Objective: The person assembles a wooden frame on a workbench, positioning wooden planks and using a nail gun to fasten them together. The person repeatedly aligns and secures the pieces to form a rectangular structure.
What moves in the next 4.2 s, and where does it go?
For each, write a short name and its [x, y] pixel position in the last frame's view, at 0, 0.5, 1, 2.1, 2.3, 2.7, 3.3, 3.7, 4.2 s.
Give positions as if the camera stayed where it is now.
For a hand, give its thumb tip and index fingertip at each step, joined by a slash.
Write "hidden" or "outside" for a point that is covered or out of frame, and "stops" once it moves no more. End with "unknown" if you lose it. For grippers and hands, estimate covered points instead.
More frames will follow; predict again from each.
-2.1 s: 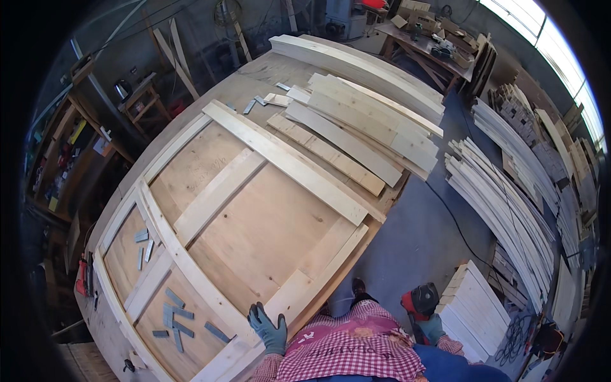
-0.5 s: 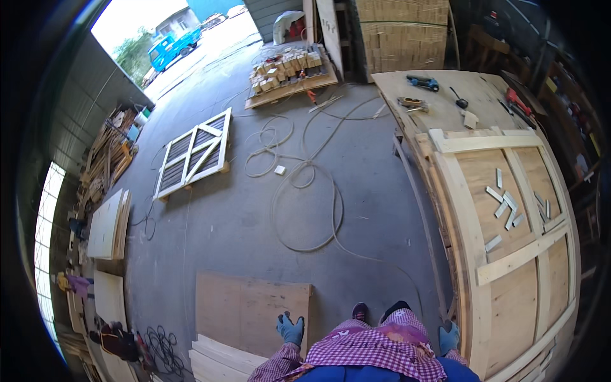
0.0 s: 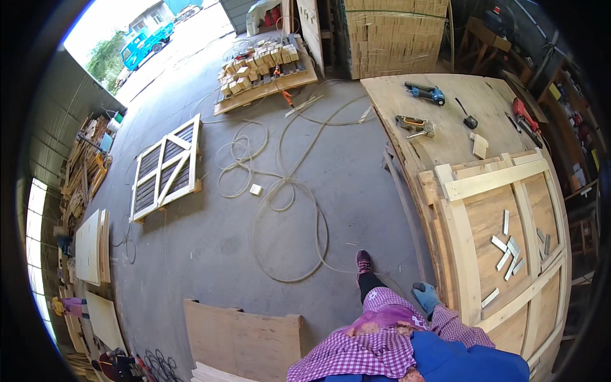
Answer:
left hand: [305, 356]/[296, 359] [285, 269]/[272, 272] [251, 162]/[244, 168] [294, 62]/[291, 67] [306, 49]/[303, 53] [335, 43]/[333, 46] [398, 34]/[396, 38] [440, 38]/[438, 41] [487, 57]/[487, 60]
right hand: [413, 291]/[415, 286] [409, 201]/[406, 202] [370, 135]/[369, 136] [369, 86]/[370, 93] [364, 91]/[363, 97] [380, 64]/[381, 70] [435, 68]/[433, 73] [459, 74]/[457, 78] [485, 86]/[483, 89]

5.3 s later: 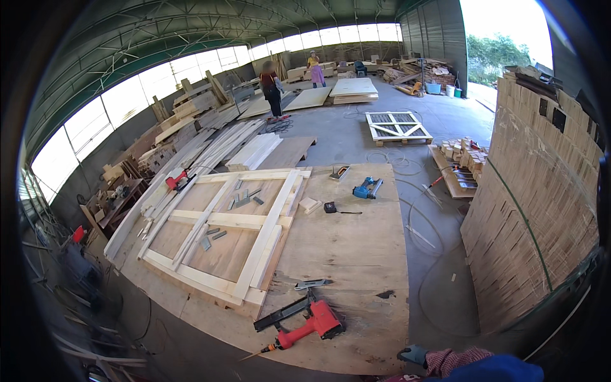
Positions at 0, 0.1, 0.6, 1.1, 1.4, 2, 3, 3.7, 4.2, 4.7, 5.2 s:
left hand: outside outside outside outside [225, 360]/[226, 358] [199, 327]/[204, 327] [209, 322]/[213, 321] [210, 324]/[214, 324] [210, 328]/[212, 325] stops
right hand: [397, 356]/[400, 358] [386, 361]/[391, 361] [335, 368]/[342, 360] [309, 352]/[324, 345] [307, 348]/[318, 345] [301, 366]/[315, 366] [303, 355]/[313, 355] [301, 356]/[308, 355] [304, 358]/[314, 356] [298, 359]/[307, 359] [303, 360]/[313, 360]

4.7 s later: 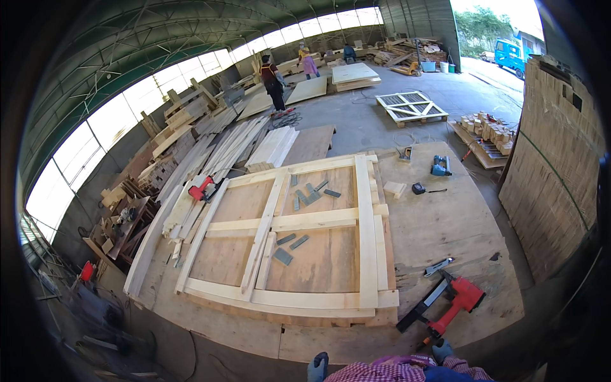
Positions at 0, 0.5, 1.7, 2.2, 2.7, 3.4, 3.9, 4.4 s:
red nail gun: [453, 303] [453, 303] [453, 301] [455, 298] [460, 297] [463, 313] [451, 298] [412, 289]
left hand: [322, 358]/[322, 354] [323, 358]/[323, 354] [317, 371]/[315, 368] [324, 379]/[323, 379] [335, 380]/[335, 380] [315, 364]/[314, 362] [306, 344]/[299, 334] [335, 336]/[331, 320]
right hand: [432, 347]/[438, 344] [434, 347]/[440, 344] [448, 310]/[445, 311] [441, 303]/[436, 302] [450, 299]/[446, 301] [457, 306]/[451, 311] [457, 306]/[460, 307] [424, 320]/[430, 310]

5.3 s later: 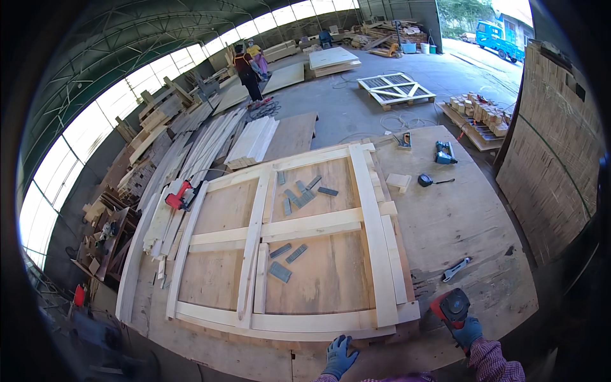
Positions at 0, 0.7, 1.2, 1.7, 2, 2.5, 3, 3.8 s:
left hand: [358, 351]/[349, 338] [333, 362]/[326, 359] [333, 363]/[329, 362] stops

